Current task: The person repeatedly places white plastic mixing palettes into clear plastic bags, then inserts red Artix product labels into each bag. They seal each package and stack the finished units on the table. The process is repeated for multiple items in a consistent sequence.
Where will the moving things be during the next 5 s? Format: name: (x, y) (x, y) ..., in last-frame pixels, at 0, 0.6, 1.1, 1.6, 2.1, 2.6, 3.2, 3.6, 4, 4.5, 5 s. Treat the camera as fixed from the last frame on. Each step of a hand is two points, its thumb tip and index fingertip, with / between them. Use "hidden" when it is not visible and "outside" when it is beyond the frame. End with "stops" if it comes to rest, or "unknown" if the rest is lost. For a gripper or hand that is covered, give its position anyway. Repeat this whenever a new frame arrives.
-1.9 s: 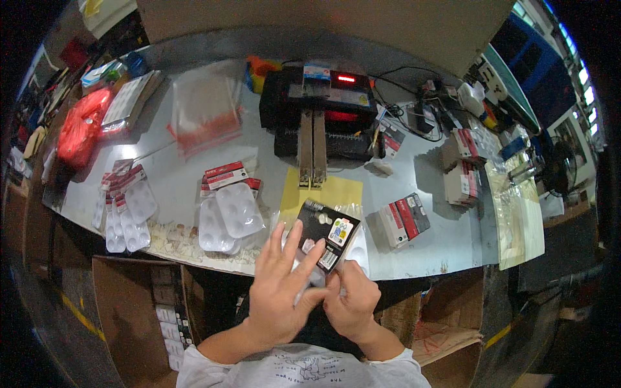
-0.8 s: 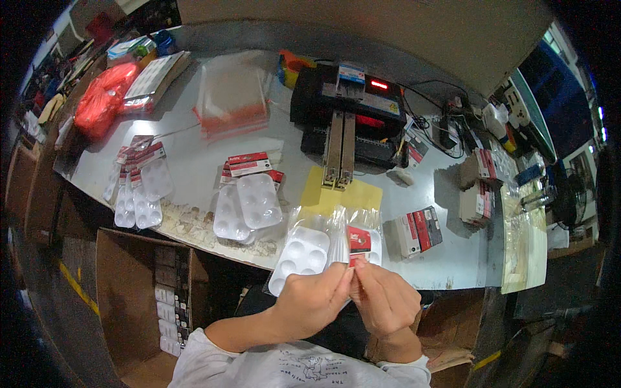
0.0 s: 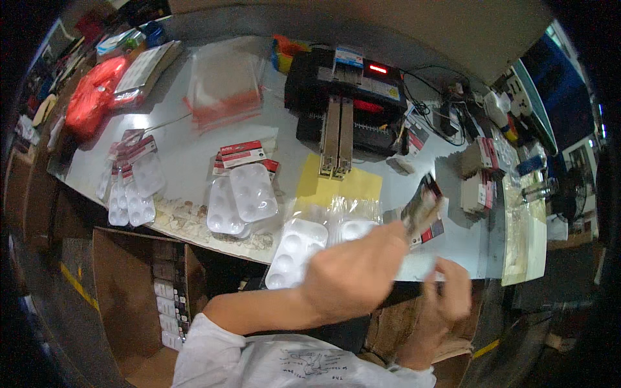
packaged white palette with red header: (419, 215) (236, 200) stops
bagged white palette: (294, 254) (294, 254) (302, 247) (302, 252) (323, 253) (316, 259) (332, 261) (325, 268) (325, 276) (333, 279) (316, 261)
red Artix header card: hidden hidden (422, 214) (422, 214) (425, 211) (432, 217) (401, 225) (367, 212) (354, 227) (364, 236) (330, 208)
left hand: (384, 255)/(389, 229) (306, 245)/(294, 205) (300, 238)/(272, 207) (296, 227)/(291, 218) (308, 220)/(318, 223) (305, 225)/(312, 226) (328, 236)/(339, 233) (327, 244)/(335, 242) (328, 247)/(326, 248) (334, 255)/(333, 254) (293, 224)/(297, 228)
right hand: (433, 272)/(439, 264) (401, 261)/(412, 260) (358, 256)/(382, 238) (402, 223)/(436, 211) (410, 218)/(437, 207) (424, 218)/(442, 215) (392, 234)/(405, 211) (368, 220)/(375, 206) (357, 226)/(362, 223) (365, 232)/(361, 231) (362, 235)/(353, 240)

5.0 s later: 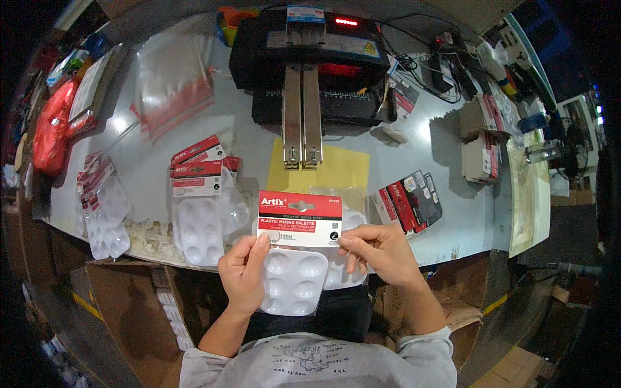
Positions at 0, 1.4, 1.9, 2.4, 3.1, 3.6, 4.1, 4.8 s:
bagged white palette: (293, 281) (273, 231) (138, 214) stops
red Artix header card: (300, 219) (273, 168) (134, 173) stops
bagged white palette: (278, 233) (278, 233) (273, 254) (314, 245) (312, 288) (316, 288) (294, 272) (301, 222)
red Artix header card: hidden (405, 199) (405, 199) (410, 207) (335, 233) (342, 243) (301, 212) (294, 158)
left hand: (262, 239)/(269, 240) (242, 185)/(246, 188) (314, 219)/(298, 214) (271, 217)/(273, 220) (301, 254)/(303, 257) (307, 258)/(307, 252) (265, 232)/(270, 231) (266, 176)/(269, 188)
right hand: (347, 240)/(337, 244) (417, 173)/(431, 164) (389, 202)/(427, 183) (403, 213)/(424, 199) (344, 227)/(342, 211) (350, 232)/(343, 223) (340, 236)/(335, 239) (328, 174)/(324, 182)

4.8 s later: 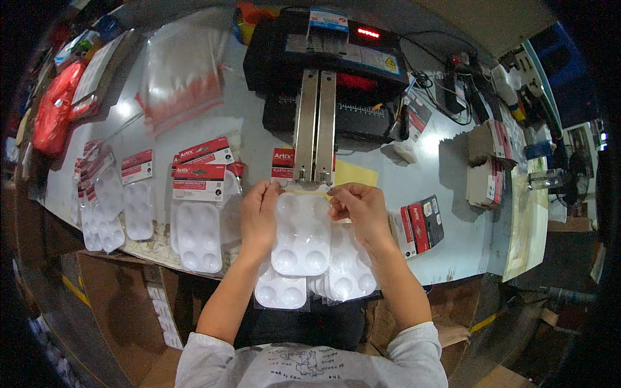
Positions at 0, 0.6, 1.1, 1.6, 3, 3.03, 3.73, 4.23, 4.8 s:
bagged white palette: (302, 234) (158, 219) (158, 219) (158, 219) (158, 219) (158, 219) hidden hidden hidden
red Artix header card: (301, 168) (162, 171) (162, 171) (162, 171) (162, 171) (162, 171) hidden hidden hidden
bagged white palette: (281, 286) (281, 286) (279, 291) (298, 302) (298, 233) (298, 233) (158, 219) stops
red Artix header card: (421, 223) (414, 214) (416, 221) (328, 256) (298, 169) (298, 169) (162, 171) stops
bagged white palette: hidden hidden hidden (277, 285) (277, 285) (277, 285) (274, 268) (310, 271) (302, 285)
left hand: (271, 185)/(273, 197) (232, 230)/(210, 225) (269, 249)/(268, 251) (296, 268)/(296, 266) (273, 186)/(274, 193) (273, 186)/(274, 193) (313, 231)/(296, 222) (286, 237)/(283, 232) (293, 257)/(299, 253)
right hand: (336, 189)/(330, 196) (391, 219)/(433, 203) (400, 218)/(428, 204) (322, 255)/(330, 239) (337, 183)/(330, 194) (336, 184)/(329, 193) (386, 221)/(431, 207) (384, 224)/(426, 206) (389, 235)/(432, 206)

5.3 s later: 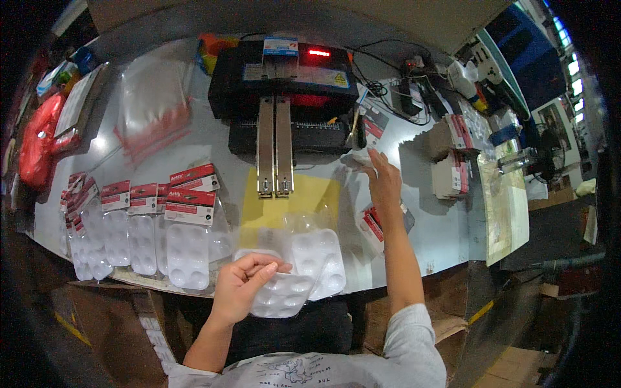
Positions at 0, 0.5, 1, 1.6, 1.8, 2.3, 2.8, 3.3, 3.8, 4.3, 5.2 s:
bagged white palette: (281, 294) (267, 298) (282, 304) (284, 303) (296, 310) (283, 291) (292, 293) (273, 298) (275, 269) (277, 256) (138, 241)
red Artix header card: (382, 219) (382, 219) (382, 215) (383, 229) (313, 257) (291, 236) (304, 241) (269, 235) (266, 207) (268, 195) (140, 194)
bagged white palette: hidden (257, 259) (257, 259) (257, 259) (257, 259) (257, 259) (257, 259) (257, 259) (257, 259) (257, 259) (252, 278)
left hand: (271, 266)/(278, 262) (256, 269)/(264, 267) (275, 272)/(283, 272) (272, 272)/(283, 264) (284, 280)/(289, 274) (269, 254)/(271, 252) (281, 257)/(283, 257) (242, 247)/(252, 255) (240, 220)/(248, 226) (244, 206)/(246, 218) (296, 251)/(284, 243)
right hand: (367, 174)/(372, 155) (404, 198)/(406, 191) (376, 221)/(400, 202) (380, 231)/(397, 211) (309, 264)/(321, 240) (285, 234)/(295, 218) (299, 229)/(305, 224) (318, 232)/(314, 233) (302, 217)/(302, 231) (302, 205)/(300, 215) (367, 233)/(397, 207)

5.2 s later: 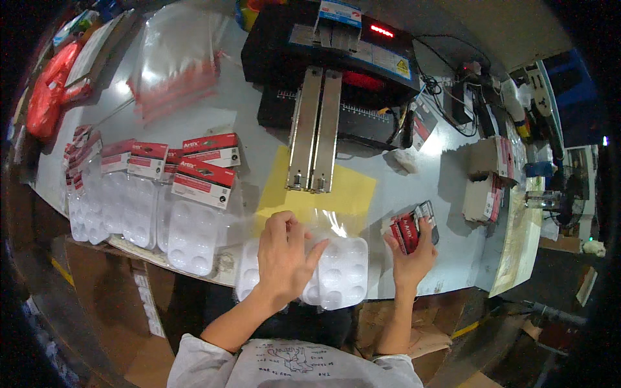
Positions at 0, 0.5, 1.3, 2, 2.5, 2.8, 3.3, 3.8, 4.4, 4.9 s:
bagged white palette: (260, 272) (293, 291) (294, 288) (292, 253) (226, 237) (168, 200) stops
red Artix header card: (408, 231) (324, 236) (319, 241) (294, 187) (218, 165) (156, 148) stops
bagged white palette: hidden hidden hidden (262, 296) (262, 296) (263, 275) (308, 312) (302, 308) (287, 292) (288, 238)
red Artix header card: hidden hidden hidden hidden (406, 231) (407, 230) (347, 257) (332, 268) (298, 233) (293, 173)
left hand: (314, 250)/(302, 239) (290, 257)/(292, 254) (281, 256)/(280, 258) (262, 206)/(267, 210) (200, 186)/(193, 181) (293, 237)/(275, 220) (309, 271)/(307, 267) (298, 279)/(296, 275) (259, 249)/(263, 253) (263, 187)/(261, 198)
right hand: (389, 239)/(427, 220) (320, 237)/(329, 217) (342, 217)/(338, 222) (333, 214)/(325, 218) (401, 211)/(414, 202) (390, 234)/(422, 217) (348, 254)/(353, 225) (326, 262)/(339, 255) (337, 260)/(330, 259) (330, 198)/(324, 204)

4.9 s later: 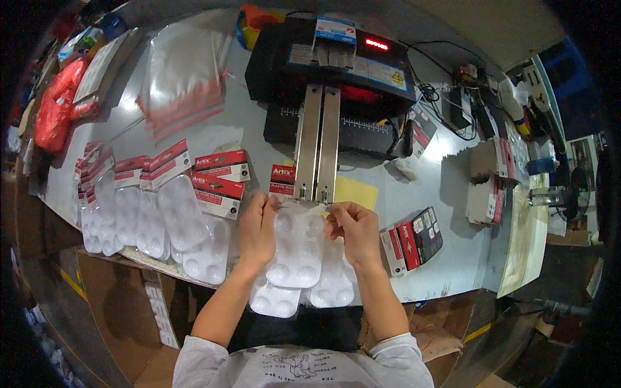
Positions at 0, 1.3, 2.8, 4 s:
bagged white palette: (296, 247) (180, 208) stops
red Artix header card: (299, 186) (171, 157) stops
bagged white palette: (275, 299) (295, 303) (292, 250) (276, 282)
red Artix header card: (412, 242) (322, 259) (298, 188) (285, 227)
left hand: (271, 200)/(270, 210) (289, 277)/(291, 274) (270, 200)/(271, 208) (251, 230)/(259, 238)
right hand: (335, 208)/(329, 214) (312, 265)/(324, 240) (335, 210)/(329, 213) (391, 241)/(432, 223)

